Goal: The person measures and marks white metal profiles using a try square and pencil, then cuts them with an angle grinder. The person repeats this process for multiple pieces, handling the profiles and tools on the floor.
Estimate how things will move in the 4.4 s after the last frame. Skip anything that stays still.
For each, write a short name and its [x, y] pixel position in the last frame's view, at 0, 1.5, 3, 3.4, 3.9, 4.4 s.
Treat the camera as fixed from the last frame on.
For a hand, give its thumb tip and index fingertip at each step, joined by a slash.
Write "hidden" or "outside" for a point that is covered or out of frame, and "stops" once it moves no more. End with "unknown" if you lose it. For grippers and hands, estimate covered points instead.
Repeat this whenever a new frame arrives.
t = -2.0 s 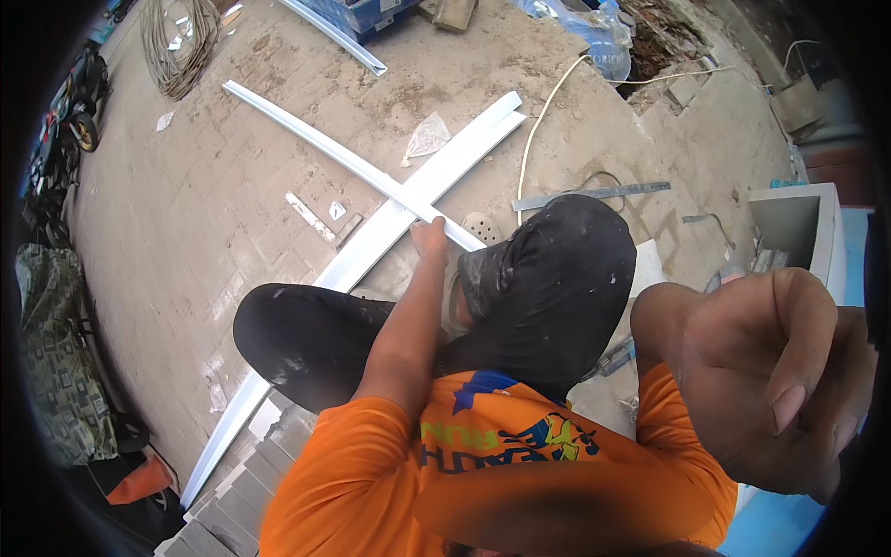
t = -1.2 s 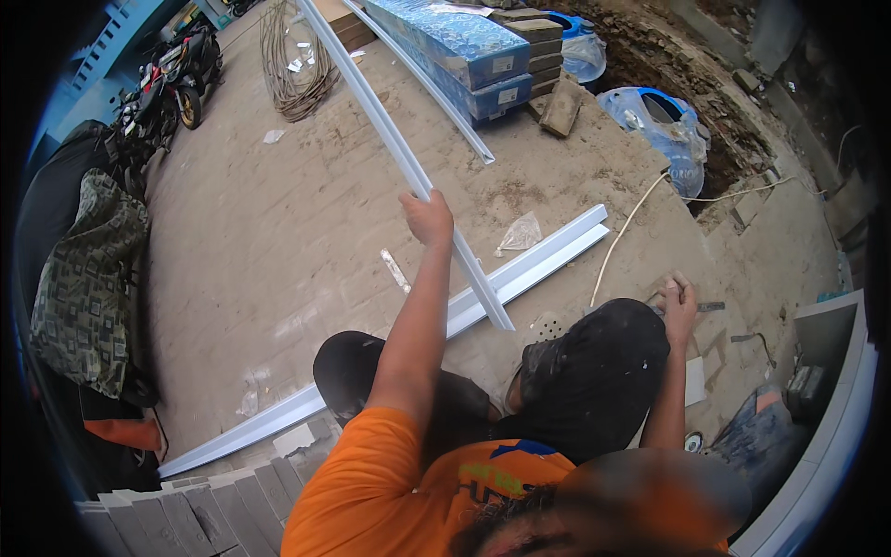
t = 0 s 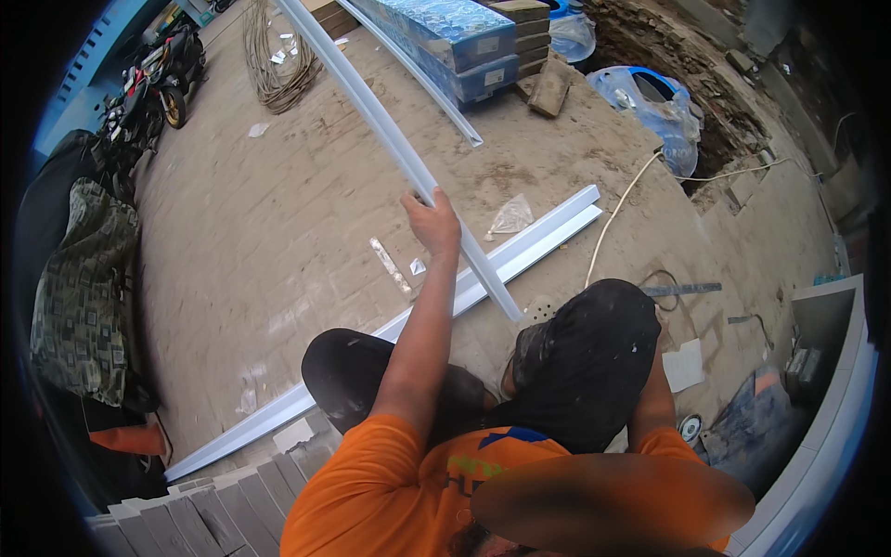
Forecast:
long white metal profile: [394, 143] [486, 248] [444, 221] [440, 216] [454, 200] [457, 201]
teal angle grinder: [689, 430] [667, 439] [566, 202] [520, 207] [497, 193] [496, 196]
left hand: [437, 189]/[420, 194] [544, 262]/[536, 269] [572, 248]/[570, 256] [462, 217]/[456, 231] [433, 191]/[441, 203] [432, 192]/[441, 205]
right hand: [653, 303]/[661, 316] [657, 437]/[659, 449] [580, 199]/[576, 207] [526, 218]/[534, 222] [498, 205]/[508, 212] [495, 209]/[505, 215]

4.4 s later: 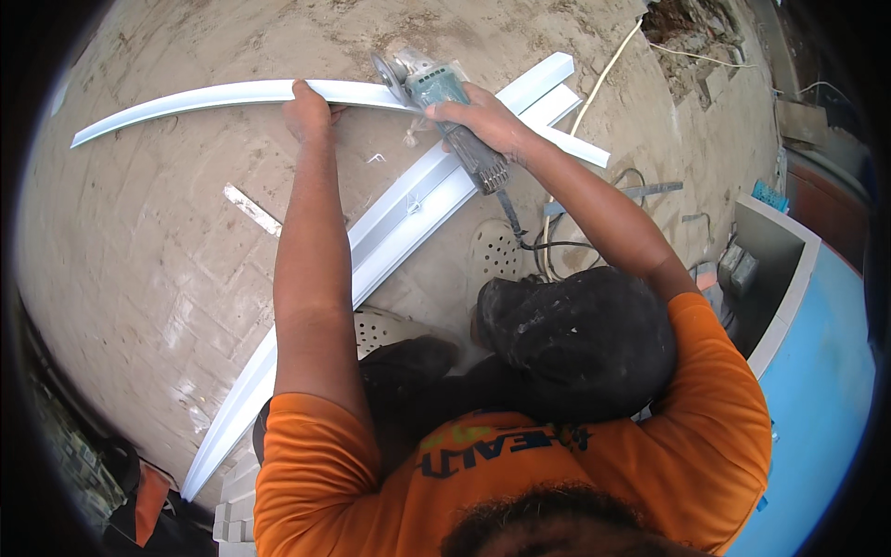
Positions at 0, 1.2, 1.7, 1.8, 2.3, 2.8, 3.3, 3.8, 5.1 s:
long white metal profile: [348, 92] [335, 95] [325, 90] [326, 90] [327, 89] [326, 88] [321, 89] [321, 89] [194, 171]
teal angle grinder: [451, 114] [454, 120] [456, 110] [456, 110] [457, 109] [456, 108] [454, 107] [455, 109] [624, 276]
left hand: [299, 80]/[317, 92] [302, 81]/[314, 99] [300, 78]/[313, 98] [300, 79]/[313, 98] [302, 80]/[312, 97] [301, 79]/[310, 99] [301, 80]/[308, 99] [300, 79]/[309, 100] [220, 136]/[234, 155]
right hand: [430, 112]/[438, 107] [429, 114]/[435, 113] [431, 105]/[435, 105] [431, 104]/[434, 105] [432, 102]/[436, 110] [430, 102]/[435, 112] [429, 102]/[439, 114] [425, 102]/[437, 114] [644, 275]/[622, 263]

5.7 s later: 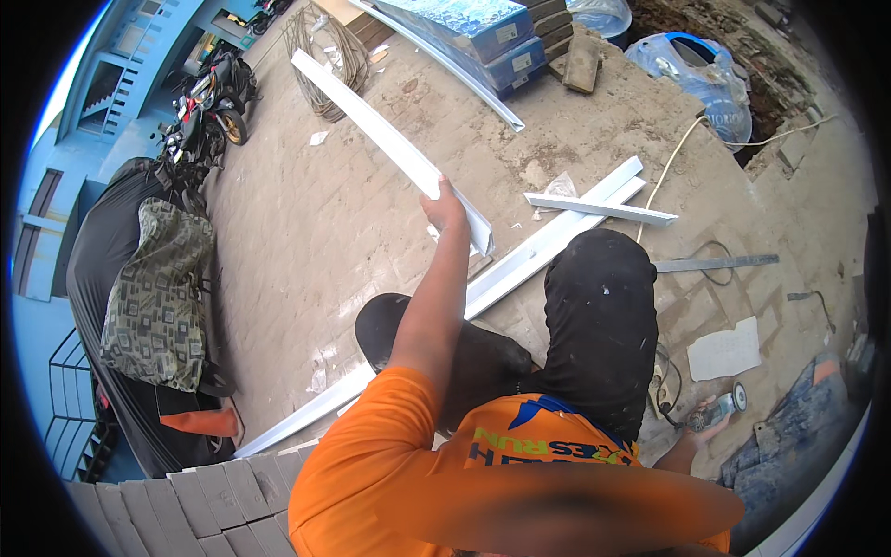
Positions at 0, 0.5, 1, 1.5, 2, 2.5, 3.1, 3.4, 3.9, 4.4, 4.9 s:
long white metal profile: [397, 148] [353, 118] [373, 132] [375, 157] [412, 142] [454, 184] [449, 183] [458, 184] [474, 185] [476, 161] [476, 109]
green pencil: hidden hidden hidden hidden [765, 239] [538, 201] [557, 203] [563, 200] [584, 193] [583, 200] [583, 204]
left hand: [441, 175]/[432, 186] [435, 143]/[428, 152] [294, 116]/[281, 132] [289, 133]/[315, 124] [336, 144]/[379, 131] [436, 158]/[487, 168] [429, 160]/[482, 172] [427, 162]/[482, 171] [421, 161]/[477, 170] [465, 155]/[469, 169] [439, 157]/[450, 161]
right hand: [730, 408]/[721, 395] [700, 413]/[700, 418] [693, 418]/[698, 435] unknown

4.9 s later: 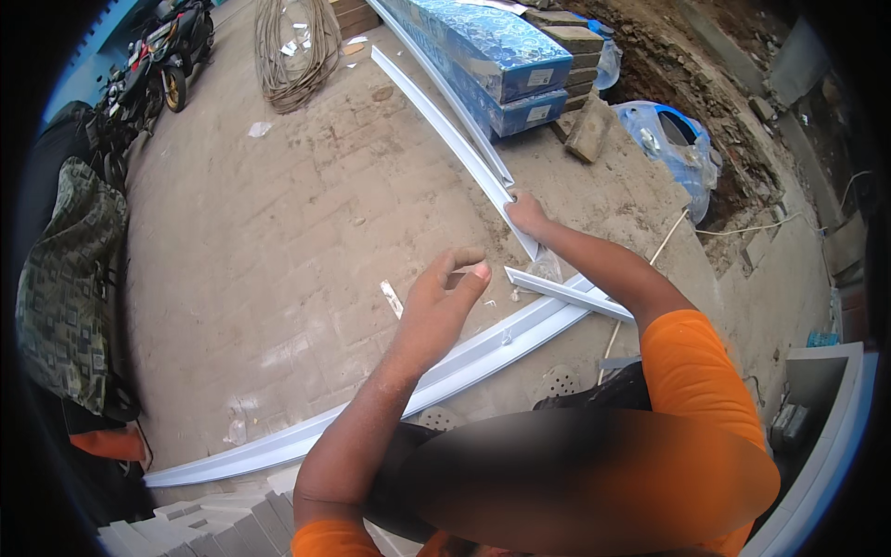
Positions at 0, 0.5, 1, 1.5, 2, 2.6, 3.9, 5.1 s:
green pencil: [594, 317] [574, 301] [671, 438] [673, 438] [674, 438] [666, 435] [666, 440] [622, 347]
left hand: [486, 266]/[481, 260] [516, 350]/[505, 312] [462, 284]/[455, 270] [362, 317]/[357, 310] [371, 316]/[367, 310] [375, 315]/[369, 306] [373, 317]/[372, 308] [304, 332]/[302, 320]
right hand: [505, 205]/[509, 195] [571, 307]/[564, 292] [670, 429]/[668, 429] [675, 431]/[673, 433] [675, 431]/[674, 434] [667, 429]/[666, 432] [666, 437]/[666, 439] [602, 320]/[606, 306]

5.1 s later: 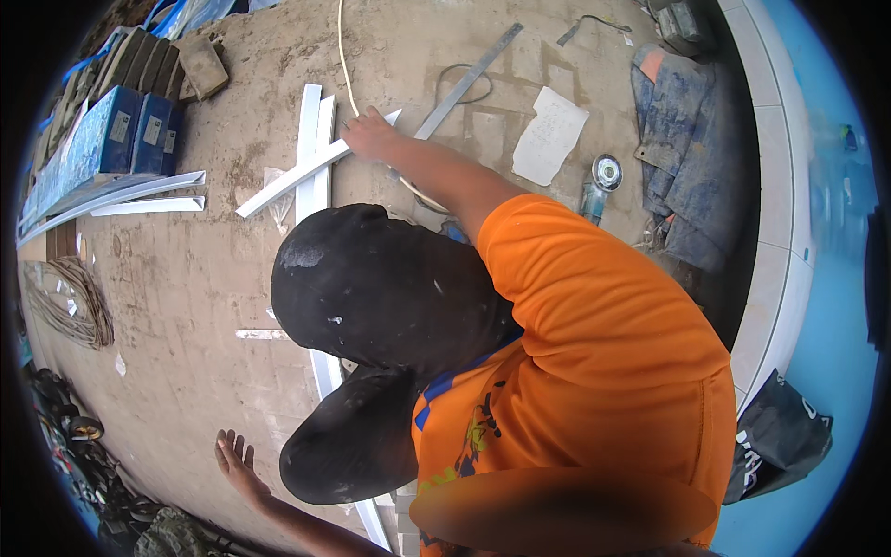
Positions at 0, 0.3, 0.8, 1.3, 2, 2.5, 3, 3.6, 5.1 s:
short white metal profile: [315, 166] [277, 220] [261, 293] [168, 284] [162, 292] [157, 260] [149, 253] [145, 267] [136, 296]
green pencil: [380, 150] [317, 161] [291, 176] [214, 172] [114, 177] [138, 115] hidden hidden hidden
left hand: [219, 441]/[221, 431] [234, 340]/[198, 316] [257, 346]/[244, 328] [185, 337]/[194, 335] [196, 342]/[199, 344] [190, 364]/[201, 366] [172, 377]/[178, 369] [165, 396]/[170, 384] [141, 457]/[144, 429]
right hand: [358, 147]/[348, 135] [338, 193]/[324, 177] [323, 197]/[305, 190] [152, 120]/[188, 120] [117, 200]/[136, 205] [128, 135]/[156, 139] [140, 120]/[161, 135] [151, 149]/[155, 154] [161, 155]/[178, 172]

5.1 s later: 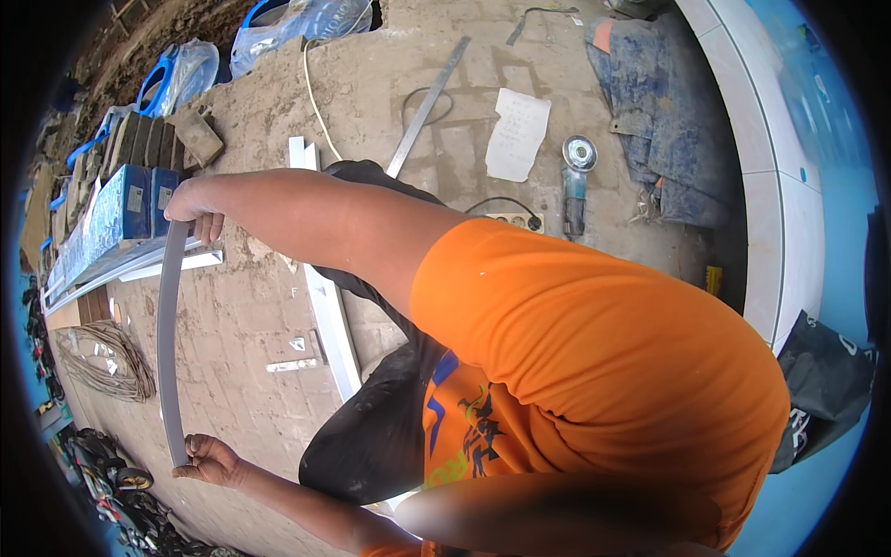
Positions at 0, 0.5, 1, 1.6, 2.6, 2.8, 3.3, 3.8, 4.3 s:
short white metal profile: [167, 334] [167, 325] [133, 292] [179, 381] [181, 462] [191, 453] [229, 440] [207, 387] [179, 324]
green pencil: hidden hidden hidden hidden [162, 307] [180, 324] hidden hidden hidden
steel ruler: [426, 107] [426, 107] [426, 107] [426, 107] [426, 107] [426, 107] [426, 107] [422, 109] [155, 273]
left hand: [177, 472]/[180, 448] [178, 448]/[180, 435] [169, 418]/[174, 402] [178, 367]/[151, 366] [168, 442]/[163, 444] [172, 457]/[167, 453] [179, 478]/[185, 451] [165, 448]/[168, 386] [149, 410]/[145, 353]
right hand: [173, 217]/[190, 229] [176, 216]/[181, 228] [127, 199]/[132, 207] [151, 400]/[148, 358] [175, 308]/[171, 298] [188, 324]/[180, 325] [398, 138]/[400, 129] [399, 163]/[395, 160] [202, 253]/[163, 237]

